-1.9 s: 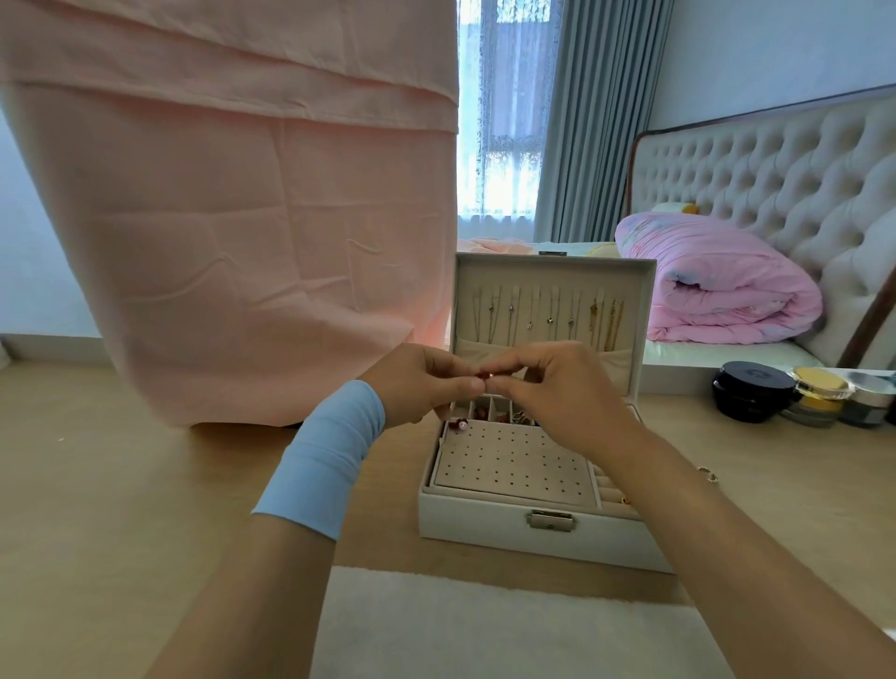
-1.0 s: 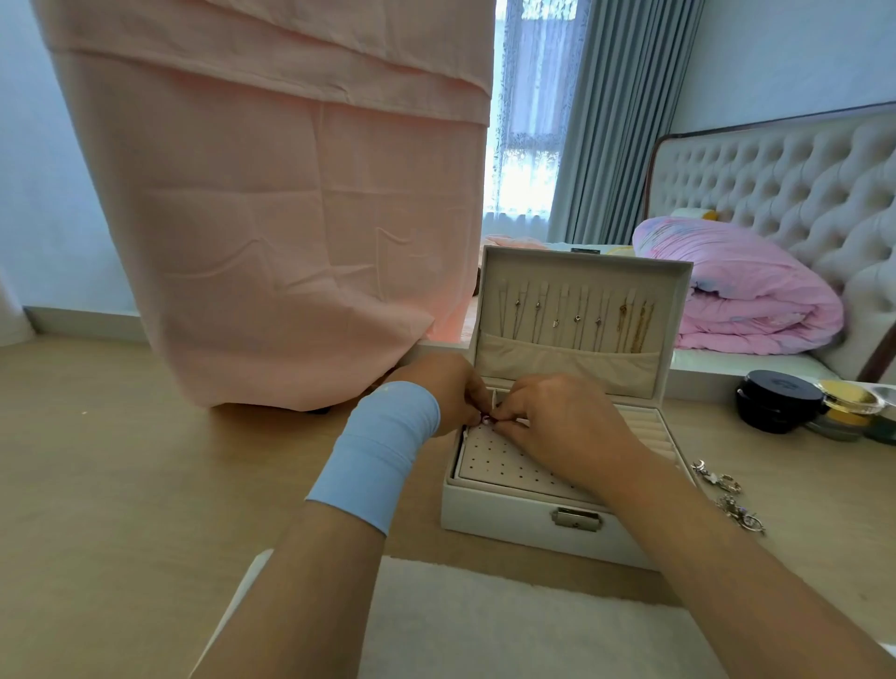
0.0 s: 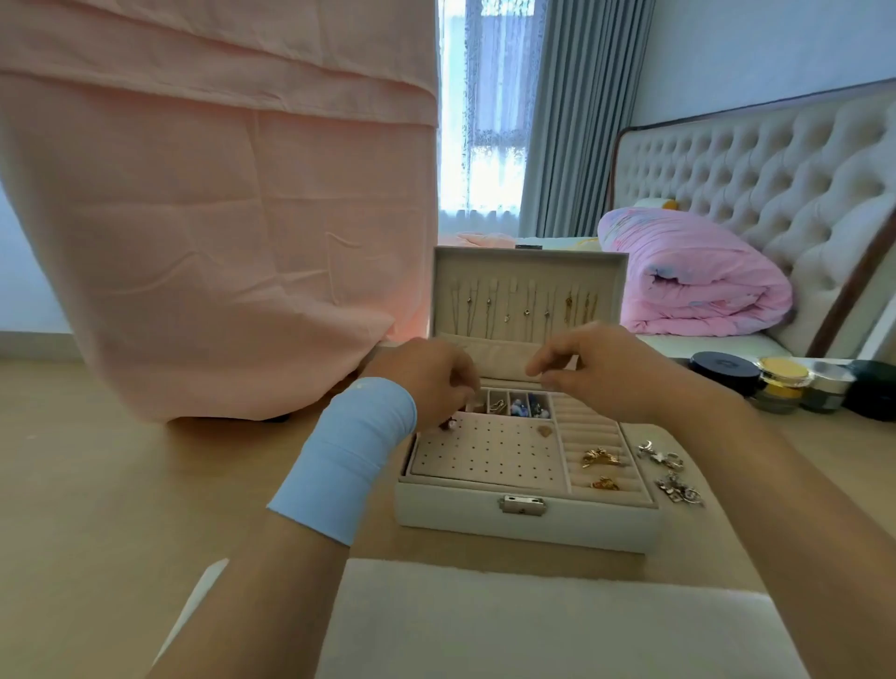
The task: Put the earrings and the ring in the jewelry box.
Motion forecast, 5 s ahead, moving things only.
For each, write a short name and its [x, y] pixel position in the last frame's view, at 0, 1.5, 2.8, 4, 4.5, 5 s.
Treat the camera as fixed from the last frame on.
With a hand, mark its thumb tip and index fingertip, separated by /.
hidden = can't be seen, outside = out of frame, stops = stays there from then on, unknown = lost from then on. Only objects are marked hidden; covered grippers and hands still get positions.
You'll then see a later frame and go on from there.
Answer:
small crystal stud earring: hidden [570, 371] [459, 429] hidden [464, 443] [464, 443]
sparkly studded ring: [672, 461] [672, 461] [672, 461] [672, 461] [678, 454] [670, 410]
left hand: [469, 386]/[482, 388] [565, 373]/[566, 369] [450, 406]/[458, 402] [572, 398]/[585, 398] [672, 433]/[680, 433] [671, 409]/[671, 400]
right hand: [539, 375]/[523, 374] [578, 363]/[568, 361] [454, 432]/[453, 423] [639, 395]/[626, 398] [676, 467]/[674, 458] [678, 405]/[667, 410]

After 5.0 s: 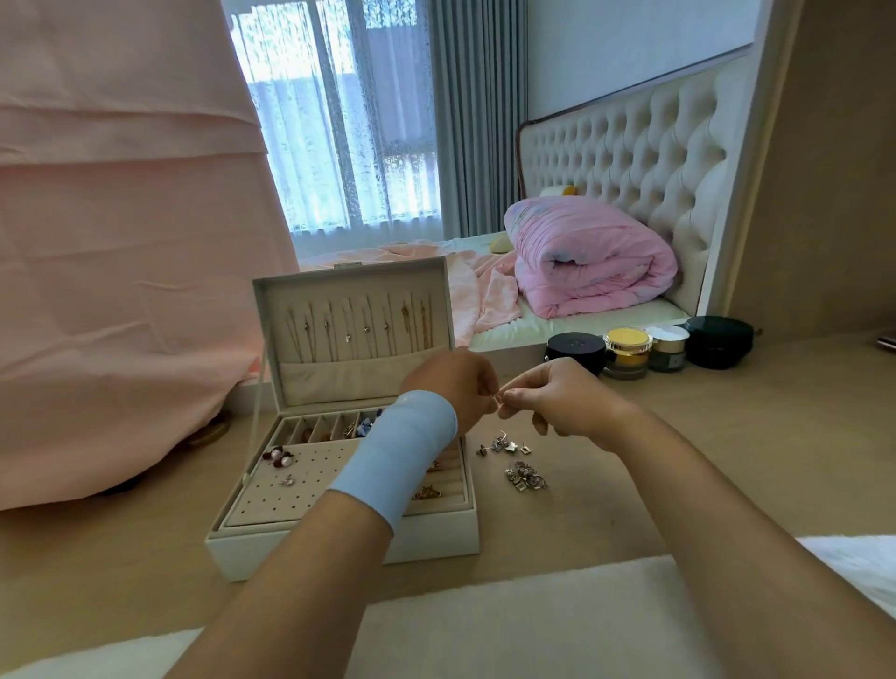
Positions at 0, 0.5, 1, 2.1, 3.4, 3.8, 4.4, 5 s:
sparkly studded ring: [497, 402] [475, 410] hidden [346, 473] stops
silver dangling earring: [501, 442] [499, 446] [487, 427] [316, 398] [281, 404] [273, 415] hidden hidden
silver dangling earring: [510, 447] [510, 447] [510, 447] [510, 447] [510, 447] [510, 447] [364, 454] [303, 416]
left hand: [500, 401]/[499, 391] [475, 399]/[482, 400] [424, 399]/[430, 397] [310, 400]/[311, 388] [281, 391]/[273, 391] [261, 401]/[257, 384] [284, 406]/[285, 402] [269, 407]/[272, 402]
right hand: [507, 395]/[500, 402] [502, 454]/[509, 450] [491, 416]/[478, 420] [313, 392]/[304, 389] [282, 386]/[277, 394] [272, 406]/[288, 415] [318, 455]/[325, 450] [274, 406]/[279, 407]

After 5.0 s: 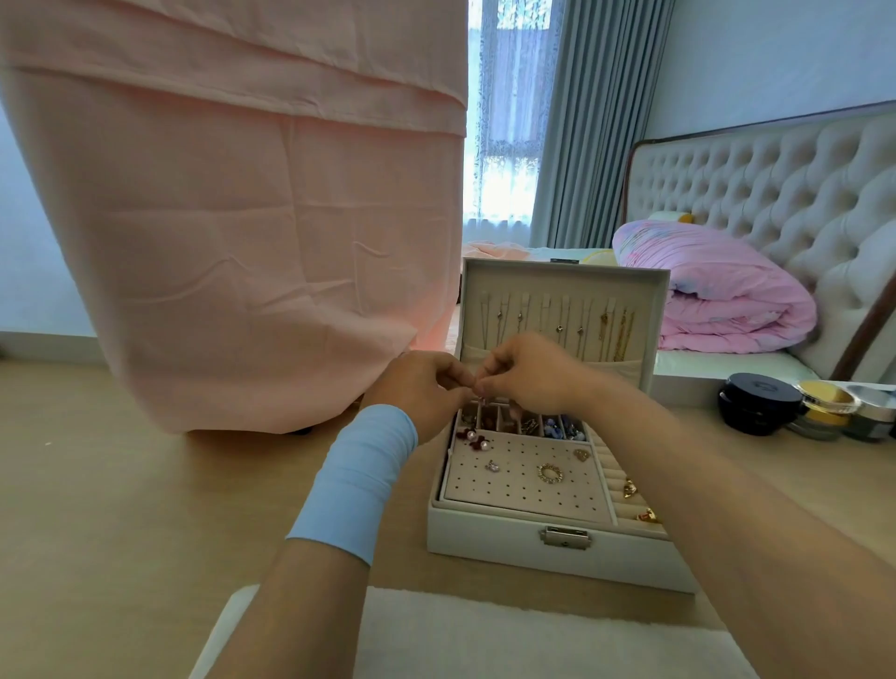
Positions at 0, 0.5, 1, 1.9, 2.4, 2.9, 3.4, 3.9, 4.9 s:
sparkly studded ring: [550, 473] [550, 473] [553, 462] [631, 451] [634, 463] hidden hidden hidden [642, 469]
dark red stud earring: [676, 481] [676, 481] [676, 481] [676, 481] [676, 481] [676, 481] [674, 481] [695, 430] [648, 418]
small square silver earring: [726, 493] [726, 493] [726, 493] [726, 493] [726, 493] [726, 493] [726, 493] [726, 493] [681, 435]
left hand: [474, 389]/[477, 384] [499, 392]/[504, 391] [551, 452]/[549, 446] [622, 442]/[633, 441] [637, 457]/[635, 454] [630, 458]/[630, 459] [682, 434]/[687, 432] [695, 438]/[689, 420] [640, 421]/[652, 417]
right hand: [473, 388]/[476, 390] [505, 405]/[496, 408] [548, 479]/[551, 465] [634, 450]/[640, 447] [638, 460]/[635, 462] [665, 430]/[650, 423] [664, 478]/[658, 468] [686, 424]/[685, 439] [671, 430]/[678, 444]

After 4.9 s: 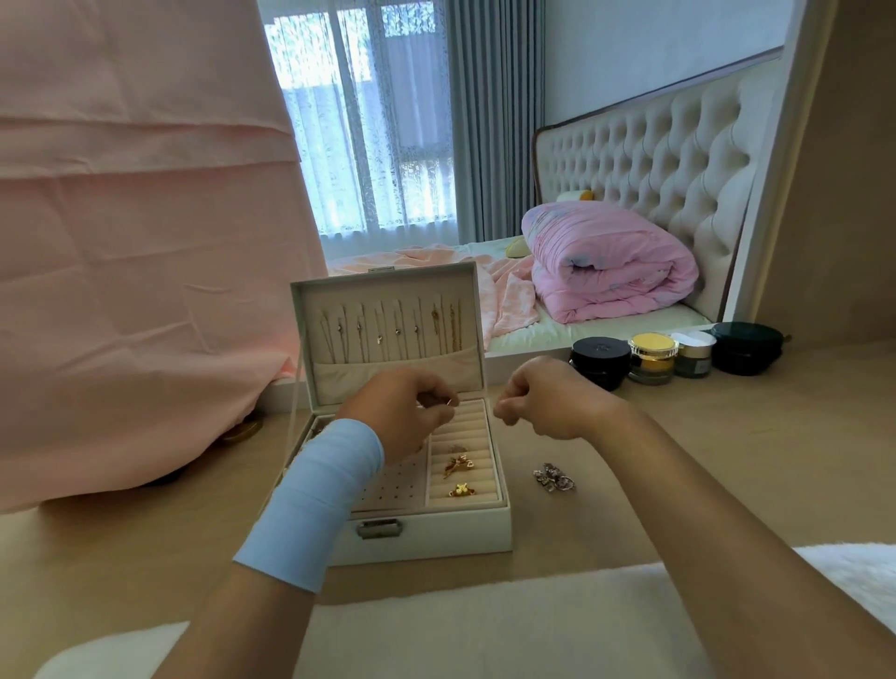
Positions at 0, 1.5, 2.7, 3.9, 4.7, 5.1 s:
dark red stud earring: [451, 402] [387, 471] [387, 471] [343, 403] [342, 457] [344, 472]
small square silver earring: [496, 410] [317, 403] [350, 452] stops
left hand: [452, 406]/[463, 400] [321, 404]/[322, 403] [329, 435]/[346, 435] [340, 408]/[339, 399] [332, 452]/[340, 447] [338, 461]/[342, 461]
right hand: [495, 406]/[504, 418] [319, 397]/[311, 388] [367, 412]/[348, 425] [342, 389]/[344, 410] [344, 469]/[340, 466] [340, 471]/[344, 473]

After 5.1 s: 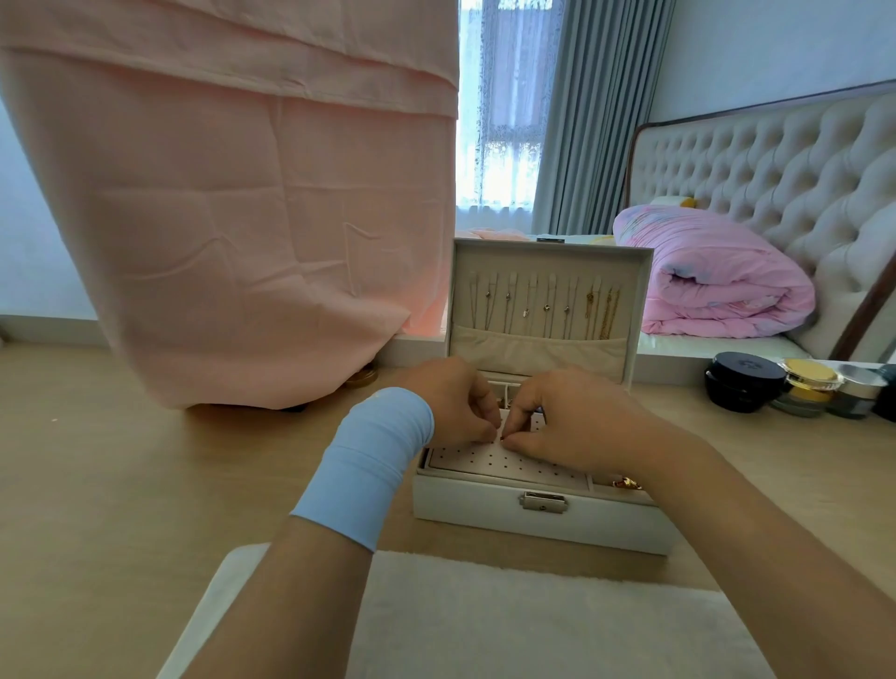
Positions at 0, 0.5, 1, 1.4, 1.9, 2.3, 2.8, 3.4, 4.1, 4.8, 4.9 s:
ornate metal ring: hidden hidden hidden hidden [691, 432] [682, 407] [632, 386] [609, 413] [610, 419] hidden hidden
left hand: [495, 426]/[500, 426] [505, 431]/[509, 435] [609, 412]/[609, 410] [710, 442]/[705, 439] [711, 442]/[706, 432] [687, 400]/[694, 400] [636, 388]/[643, 383] [609, 406]/[610, 405] [608, 411]/[614, 412] [689, 418]/[698, 416] [698, 425]/[704, 423]
right hand: [500, 436]/[502, 439] [520, 419]/[512, 431] [678, 431]/[664, 426] [686, 482]/[680, 471] [696, 420]/[698, 447] [697, 438]/[678, 428] [642, 390]/[636, 388] [617, 406]/[610, 403] [625, 417]/[615, 418] [718, 517]/[716, 500] [721, 509]/[719, 494]

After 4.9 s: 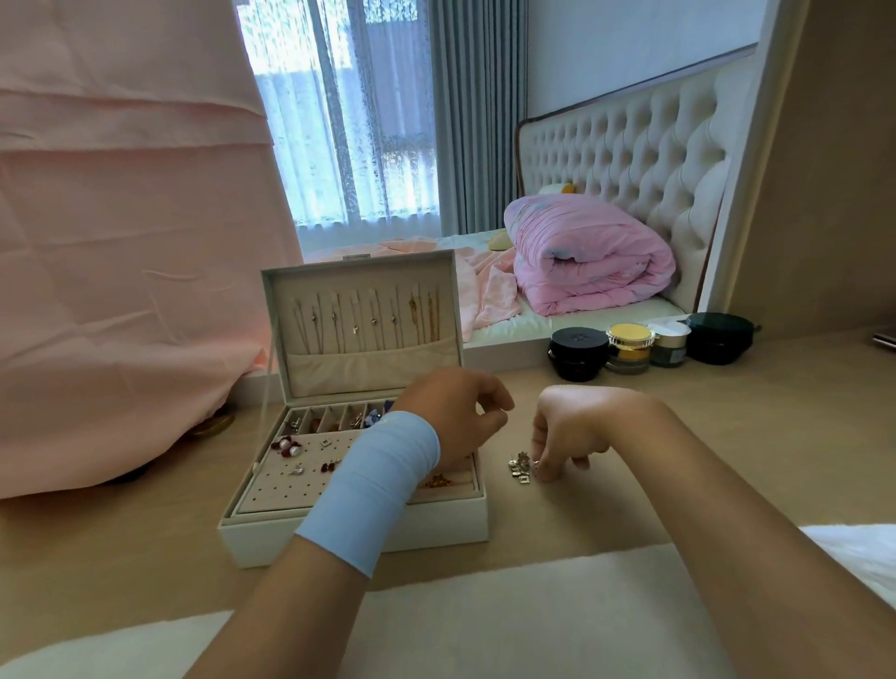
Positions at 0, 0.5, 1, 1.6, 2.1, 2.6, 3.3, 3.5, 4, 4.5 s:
thin silver ring: [538, 469] [482, 391] [437, 379] [394, 374] [377, 376] [401, 380] [404, 382] [406, 379] [431, 382] [434, 391]
small silver crystal earring: hidden hidden hidden hidden [383, 435] [382, 460] stops
left hand: [503, 408]/[513, 405] [485, 387]/[483, 383] [432, 375]/[433, 369] [382, 365]/[392, 375] [371, 362]/[374, 375] [398, 368]/[406, 368] [403, 370]/[409, 370] [403, 370]/[409, 367] [428, 379]/[426, 370] [430, 389]/[428, 388]
right hand: [541, 481]/[542, 466] [483, 393]/[483, 395] [433, 374]/[441, 380] [388, 357]/[388, 366] [377, 428]/[379, 430] [432, 416]/[431, 411] [425, 404]/[425, 405] [425, 404]/[419, 407] [432, 386]/[429, 378] [432, 390]/[431, 391]

